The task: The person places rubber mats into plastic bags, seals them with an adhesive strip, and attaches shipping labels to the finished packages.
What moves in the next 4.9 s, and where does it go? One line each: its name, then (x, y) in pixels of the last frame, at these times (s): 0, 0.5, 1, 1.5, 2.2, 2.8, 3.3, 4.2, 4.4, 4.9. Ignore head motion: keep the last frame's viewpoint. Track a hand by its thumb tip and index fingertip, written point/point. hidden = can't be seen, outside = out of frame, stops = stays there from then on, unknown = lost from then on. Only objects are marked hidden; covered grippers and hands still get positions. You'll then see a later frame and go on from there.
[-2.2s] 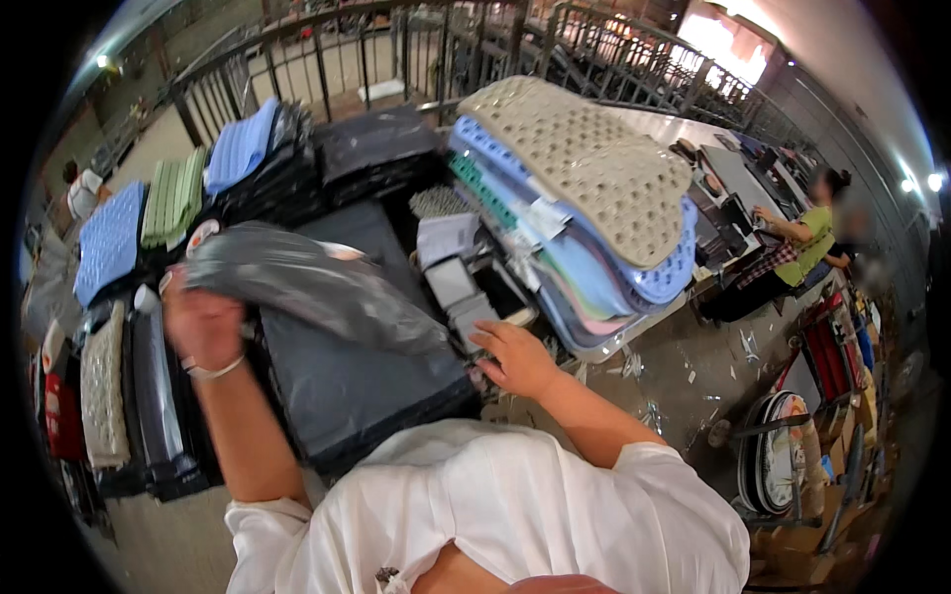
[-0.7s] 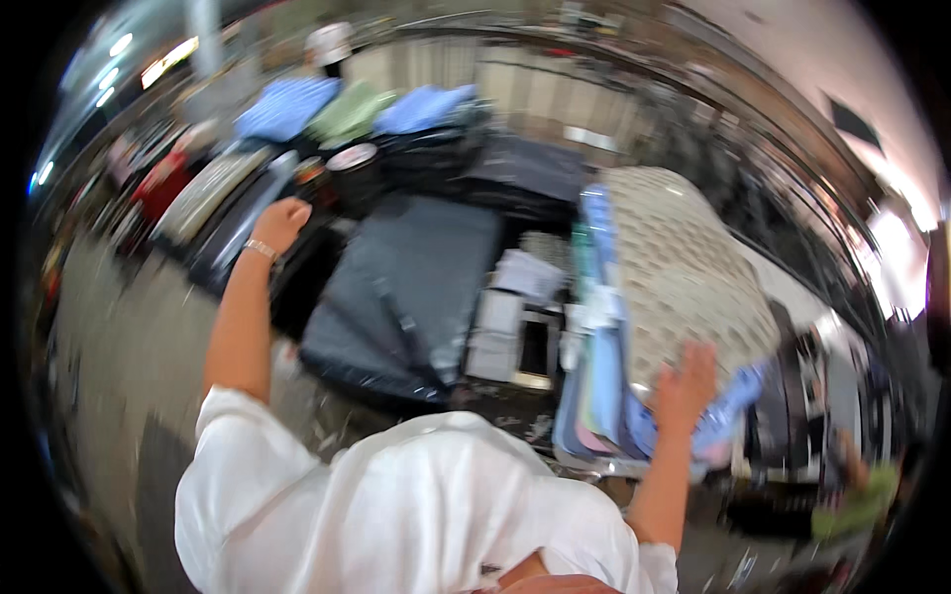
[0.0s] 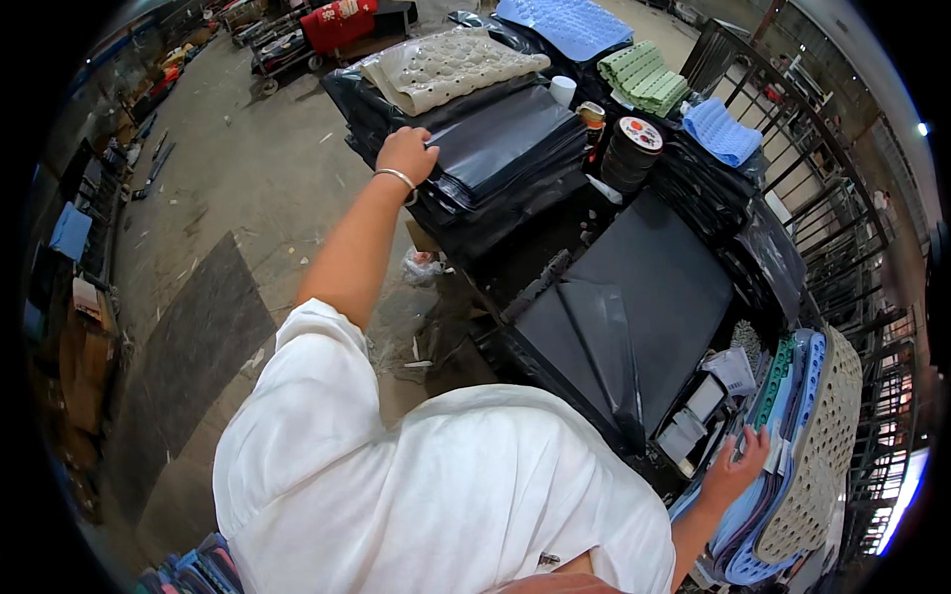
bundle of gray mailer bags: (498, 137) (521, 143) (528, 147) (694, 290) (635, 337) (634, 332) (643, 313) (645, 323) stops
left hand: (436, 150)/(426, 142) (482, 153)/(465, 138) (513, 126)/(512, 106) (674, 244)/(693, 229) (592, 361)/(618, 326) (642, 253)/(644, 252) (636, 306)/(644, 282) (583, 362)/(597, 335) (584, 298)/(572, 258) (583, 288)/(575, 257)
right hand: (736, 442)/(751, 433) (647, 399)/(660, 384) (616, 382)/(626, 369) (698, 335)/(690, 319) (610, 360)/(603, 357) (612, 358)/(605, 359) (623, 348)/(607, 350) (640, 434)/(629, 433) (629, 427)/(629, 432) (615, 432)/(615, 431)

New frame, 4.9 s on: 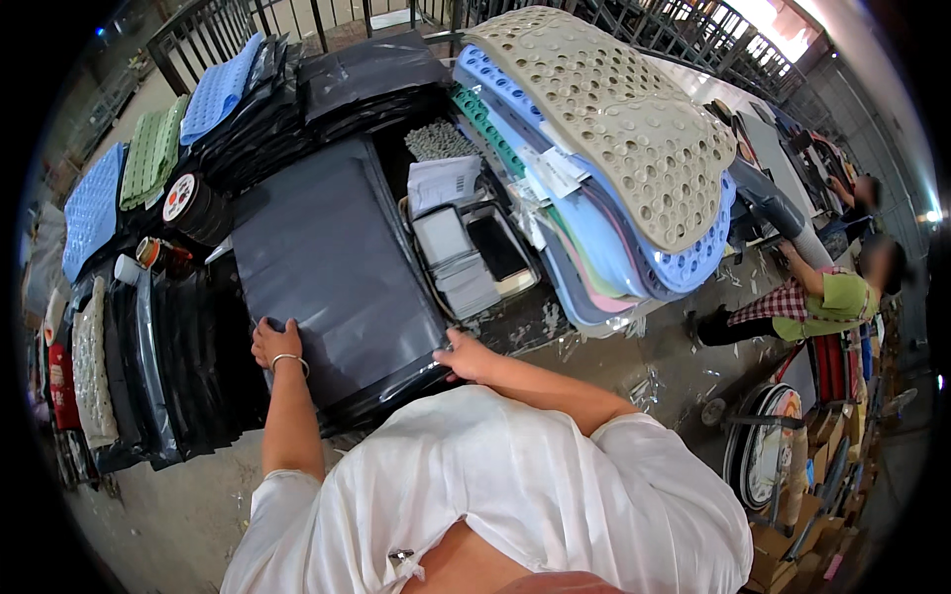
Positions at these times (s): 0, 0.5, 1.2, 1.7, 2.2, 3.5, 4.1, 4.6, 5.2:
beige perforated rubber mat: (617, 116) (617, 116) (621, 104) (641, 159) stops
white shipping label: hidden hidden (553, 129) (499, 193) (508, 243) (478, 241) (522, 282) (529, 322) (502, 310)
black smartphone: (495, 247) (495, 247) (495, 247) (495, 247) (495, 247) (495, 247) (495, 247) (489, 243) (478, 233)
left hand: (288, 326)/(259, 321) (330, 249)/(310, 231) (539, 133)/(519, 124) (493, 222)/(491, 223) (491, 284)/(507, 281) (467, 294)/(483, 285) (484, 301)/(488, 298) (498, 298)/(497, 296) (498, 269)/(489, 256)
right hand: (432, 355)/(438, 346) (656, 236)/(655, 190) (689, 156)/(671, 149) (648, 215)/(660, 190) (529, 271)/(545, 283) (499, 297)/(485, 283) (536, 323)/(526, 305) (541, 340)/(532, 330) (515, 322)/(510, 308)

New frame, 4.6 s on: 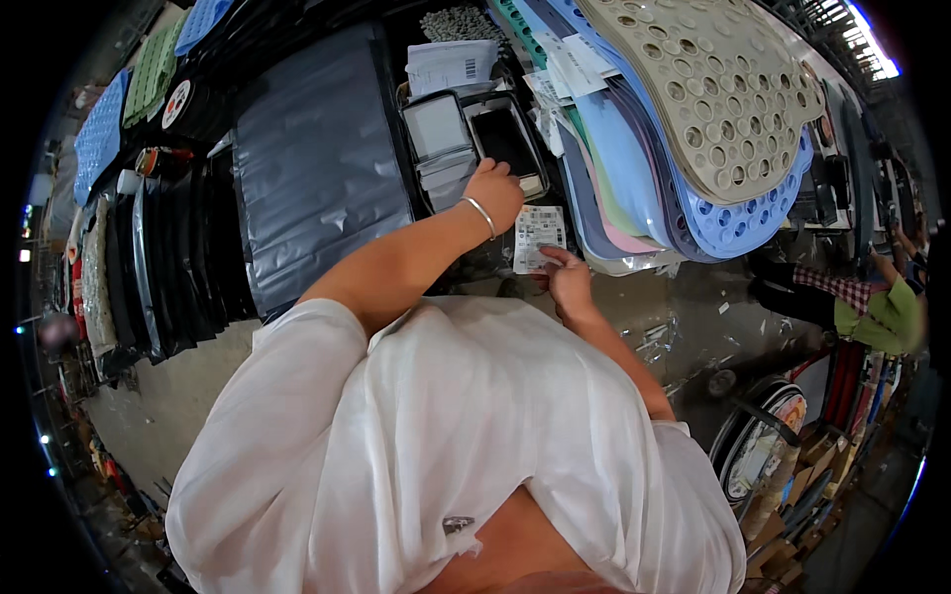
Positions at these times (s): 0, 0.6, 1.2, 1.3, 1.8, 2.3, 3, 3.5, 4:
white shipping label: (539, 239) (514, 216) (517, 215) (515, 216) (517, 215) (513, 216) (523, 218) stops
black smartphone: (504, 141) (497, 127) (489, 78) (473, 50) (440, 78) stops
left hand: (504, 205)/(503, 202) (513, 172)/(506, 156) (473, 81)/(469, 78) (445, 60)/(445, 51) (450, 99)/(465, 89) (480, 156)/(478, 149) (477, 153)/(477, 142) stops
right hand: (548, 263)/(540, 249) (522, 236)/(521, 218) (524, 231)/(520, 220) (524, 231)/(520, 220) (525, 233)/(521, 223) (522, 234)/(518, 221) (578, 306)/(577, 292) (598, 306)/(597, 290) (599, 303)/(598, 288)

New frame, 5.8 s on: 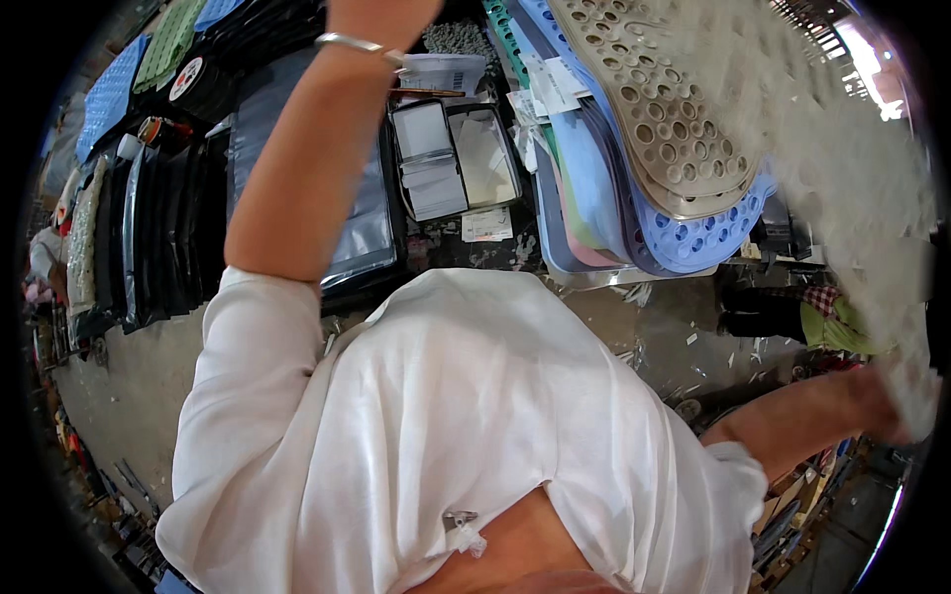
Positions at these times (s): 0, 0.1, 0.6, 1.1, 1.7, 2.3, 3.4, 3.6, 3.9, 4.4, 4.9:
beige perforated rubber mat: (810, 156) (737, 196) (665, 79) (671, 97) (669, 87) outside (674, 37) (669, 20) (672, 24) (680, 14) (688, 38)
left hand: outside outside (654, 196)/(673, 188) outside (605, 152)/(655, 150) unknown

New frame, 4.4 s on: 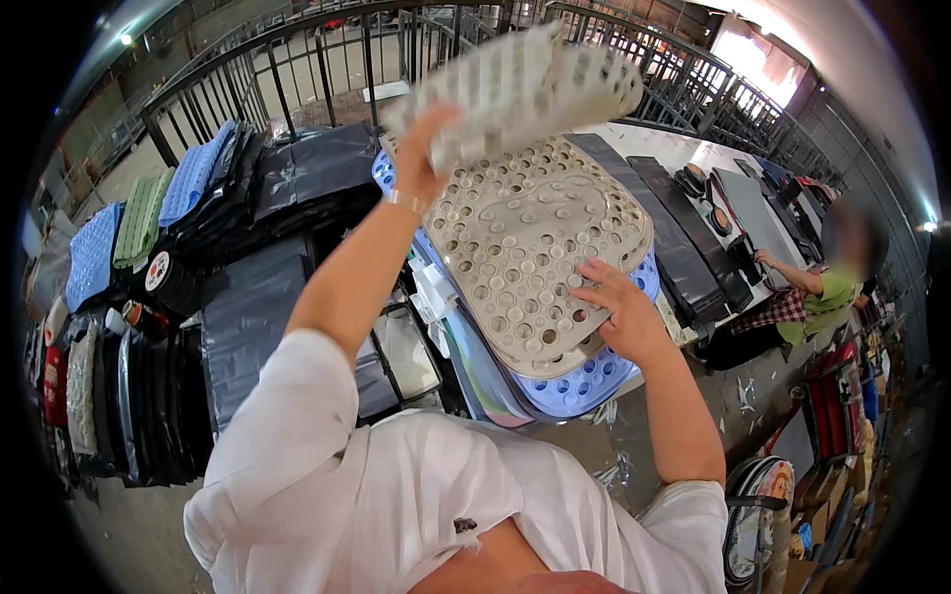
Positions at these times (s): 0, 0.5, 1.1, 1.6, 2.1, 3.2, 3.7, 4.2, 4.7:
gray plastic mailer bag: hidden hidden hidden hidden hidden hidden (255, 385) (240, 368) (225, 375)
beige perforated rubber mat: (528, 178) (535, 202) (486, 200) (487, 202) (494, 219) (518, 285) (288, 398) (281, 457) (281, 476)
left hand: (449, 142)/(462, 118) (456, 215)/(462, 178) (432, 293)/(455, 260) (375, 152)/(380, 145) (436, 277)/(453, 252) (374, 402)/(372, 382) (280, 456)/(284, 432) (281, 460)/(287, 448) (237, 422)/(237, 421)
right hand: (609, 319)/(575, 291) (644, 280)/(617, 247) (527, 212)/(524, 192) (517, 232)/(515, 223) (523, 242)/(522, 234) (583, 262)/(559, 227) (341, 450)/(334, 413) (330, 508)/(325, 485) (324, 516)/(326, 493)

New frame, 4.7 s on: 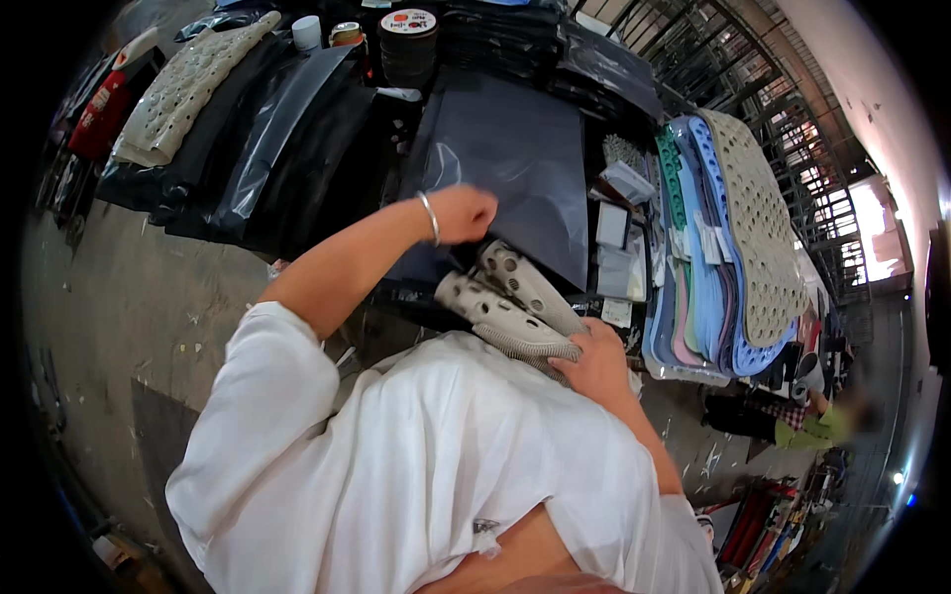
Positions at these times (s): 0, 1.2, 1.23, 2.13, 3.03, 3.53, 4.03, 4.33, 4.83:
gray plastic mailer bag: (502, 171) (514, 176) (511, 182) (518, 142) (567, 211) (509, 234) (501, 241) (503, 239) (507, 210)
beige perforated rubber mat: (513, 304) (498, 299) (489, 303) (525, 248) hidden hidden hidden hidden hidden
left hand: (473, 222)/(473, 221) (428, 270)/(434, 277) (418, 271)/(425, 277) (444, 222)/(438, 219) (397, 274)/(374, 295) (482, 257)/(510, 227) (412, 307)/(446, 310) (414, 318)/(445, 319) (416, 262)/(406, 269)
right hand: (556, 365)/(571, 343) (560, 271)/(570, 266) (558, 283)/(566, 274) (595, 232)/(593, 232) (682, 290)/(674, 280) (577, 344)/(579, 339) (564, 417)/(564, 422) (600, 342)/(599, 318) (575, 284)/(579, 289)

